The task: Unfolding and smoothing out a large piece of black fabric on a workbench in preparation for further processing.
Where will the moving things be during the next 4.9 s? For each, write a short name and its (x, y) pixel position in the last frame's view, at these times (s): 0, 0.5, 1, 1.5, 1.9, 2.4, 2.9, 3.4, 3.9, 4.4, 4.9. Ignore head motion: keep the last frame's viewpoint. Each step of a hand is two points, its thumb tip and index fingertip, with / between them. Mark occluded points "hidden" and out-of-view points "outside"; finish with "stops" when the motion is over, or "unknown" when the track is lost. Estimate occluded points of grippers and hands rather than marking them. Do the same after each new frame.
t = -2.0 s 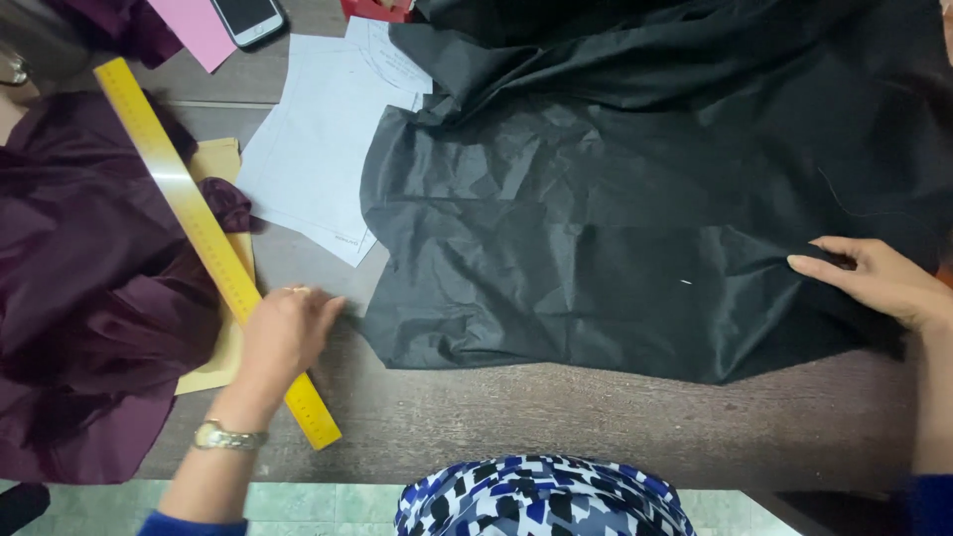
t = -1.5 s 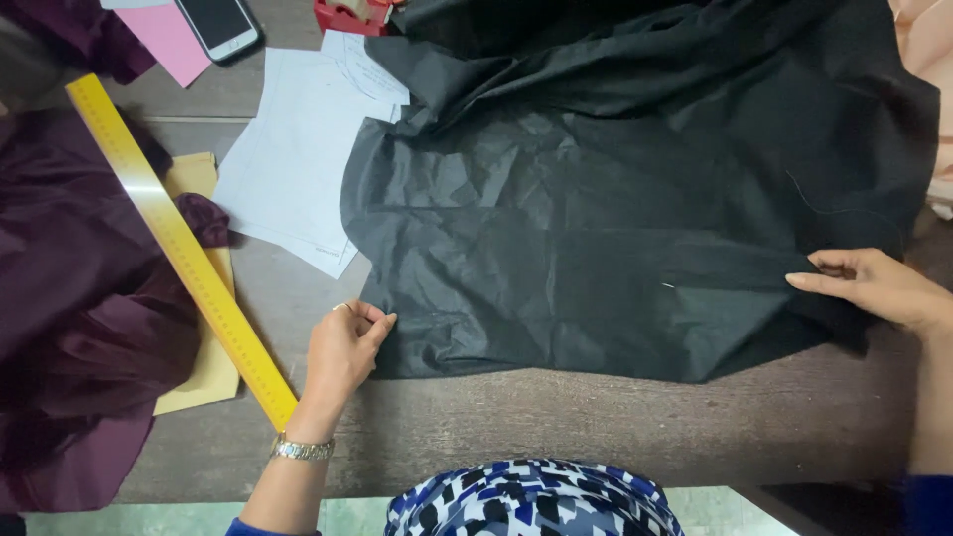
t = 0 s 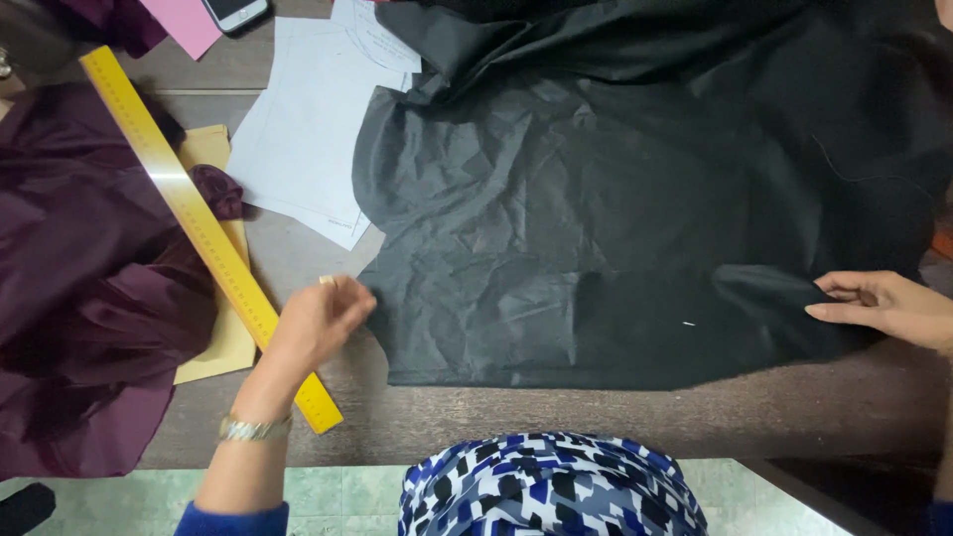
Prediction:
large black fabric: (643, 197) (644, 199) (646, 198) (647, 199) (648, 199) (646, 197) (645, 197) (634, 187) (623, 159) (642, 92) (645, 103)
left hand: (374, 306)/(370, 310) (394, 270)/(389, 268) (392, 267)/(386, 251) (388, 260)/(385, 252) (389, 258)/(384, 261) (389, 256)/(383, 261) (397, 239)/(394, 240) (381, 273)/(373, 263) (429, 165)/(419, 147) (431, 75)/(426, 70) (371, 248)/(371, 258)
right hand: (811, 310)/(803, 298) (828, 286)/(819, 297) (823, 320)/(812, 298) (823, 312)/(811, 307) (824, 312)/(817, 309) (844, 324)/(832, 315) (821, 303)/(812, 303) (867, 274)/(861, 235) (777, 200)/(795, 186) (810, 108)/(818, 100) (859, 265)/(834, 284)

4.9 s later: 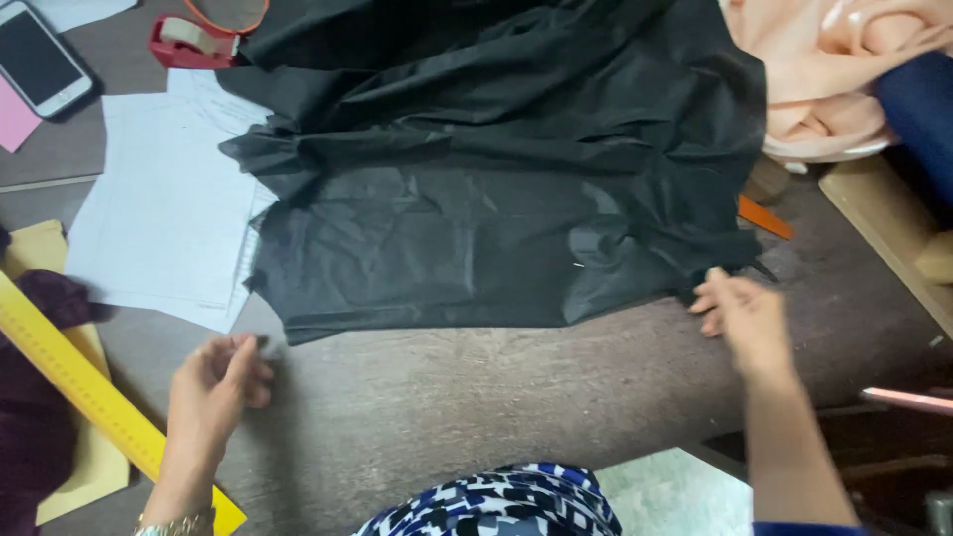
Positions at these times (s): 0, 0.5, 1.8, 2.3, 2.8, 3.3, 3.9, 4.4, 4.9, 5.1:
large black fabric: (506, 152) (520, 153) (501, 185) (489, 181) (478, 176) (480, 183) (482, 189) (484, 187) (500, 181) (504, 178)
left hand: (253, 336)/(257, 344) (263, 332)/(273, 338) (291, 359)/(264, 391) (277, 344)/(265, 367) (309, 318)/(308, 293) (314, 320)/(320, 274) (318, 320)/(325, 275) (315, 318)/(321, 273) (248, 264)/(266, 255) (204, 245)/(229, 236)
right hand: (717, 269)/(702, 288) (751, 265)/(739, 285) (669, 314)/(666, 321) (773, 273)/(758, 287) (697, 258)/(700, 249) (725, 264)/(724, 260) (764, 225)/(759, 229) (782, 261)/(777, 265) (686, 250)/(682, 238) (630, 250)/(621, 238)

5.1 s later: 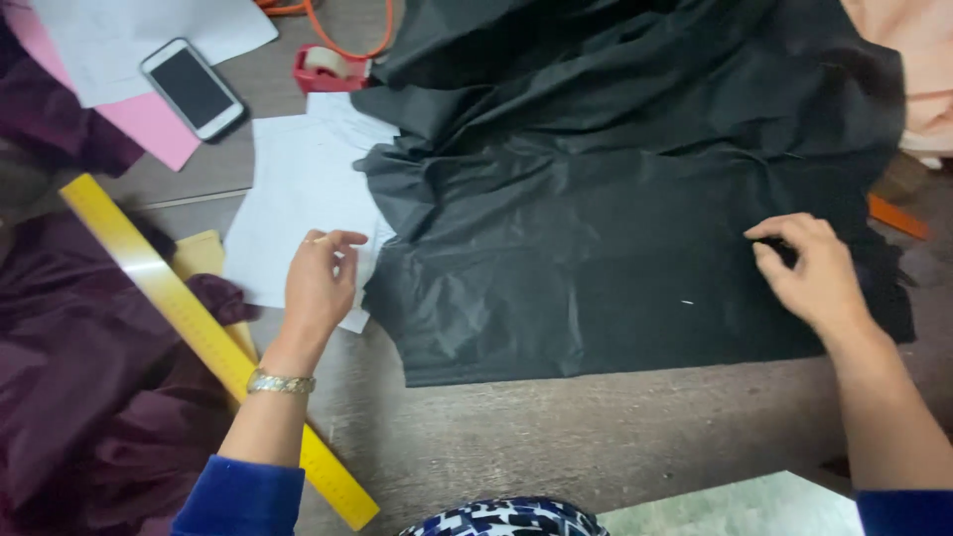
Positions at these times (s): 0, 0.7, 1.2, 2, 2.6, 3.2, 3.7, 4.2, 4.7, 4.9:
large black fabric: (633, 179) (626, 189) (630, 211) (600, 193) (625, 187) (623, 210) (609, 209) (620, 211) (613, 212) (606, 212)
left hand: (347, 249)/(366, 241) (422, 369)/(443, 349) (461, 422)/(467, 387) (398, 217)/(392, 209) (383, 188)/(376, 166) (427, 301)/(424, 287) (429, 307)/(426, 296) (429, 270)/(427, 239) (428, 253)/(444, 238) (427, 282)/(433, 276)
right hand: (761, 251)/(749, 238) (827, 328)/(870, 324) (907, 360)/(947, 350) (684, 160)/(681, 144) (738, 153)/(746, 120) (683, 288)/(677, 271) (709, 289)/(700, 268) (705, 273)/(696, 258) (708, 251)/(699, 242) (732, 271)/(724, 256)

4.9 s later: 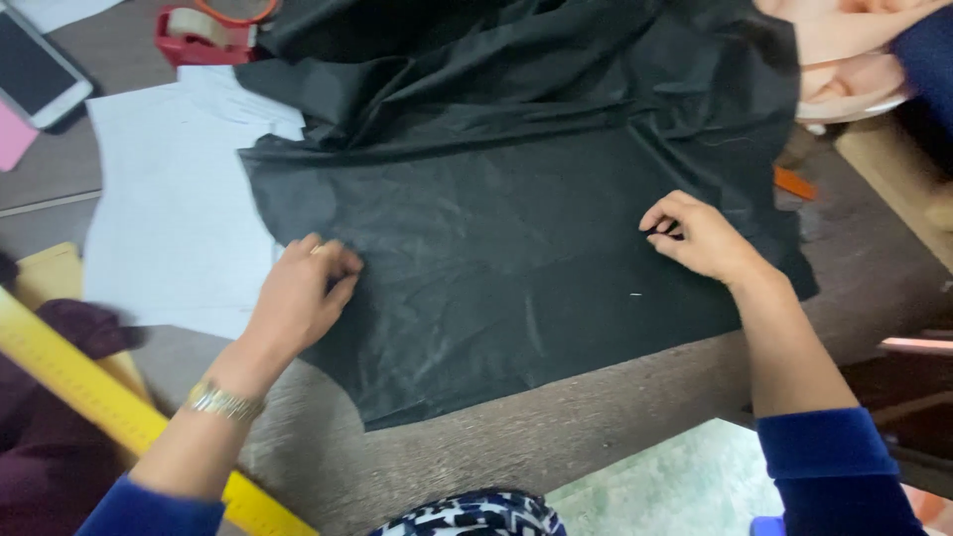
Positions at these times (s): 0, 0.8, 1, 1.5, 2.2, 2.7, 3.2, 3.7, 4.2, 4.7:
left hand: (349, 279)/(355, 272) (353, 299)/(350, 283) (356, 303)/(353, 293) (354, 317)/(359, 317) (354, 276)/(358, 271) (361, 301)/(368, 283) (347, 283)/(349, 260) (465, 369)/(456, 312) (457, 365)/(437, 294) (440, 348)/(423, 288)
right hand: (653, 242)/(646, 228) (637, 252)/(626, 246) (642, 256)/(627, 246) (656, 268)/(646, 267) (647, 253)/(626, 236) (426, 294)/(399, 259) (512, 231)/(501, 217) (464, 307)/(456, 264) (554, 297)/(567, 255) (634, 273)/(659, 238)

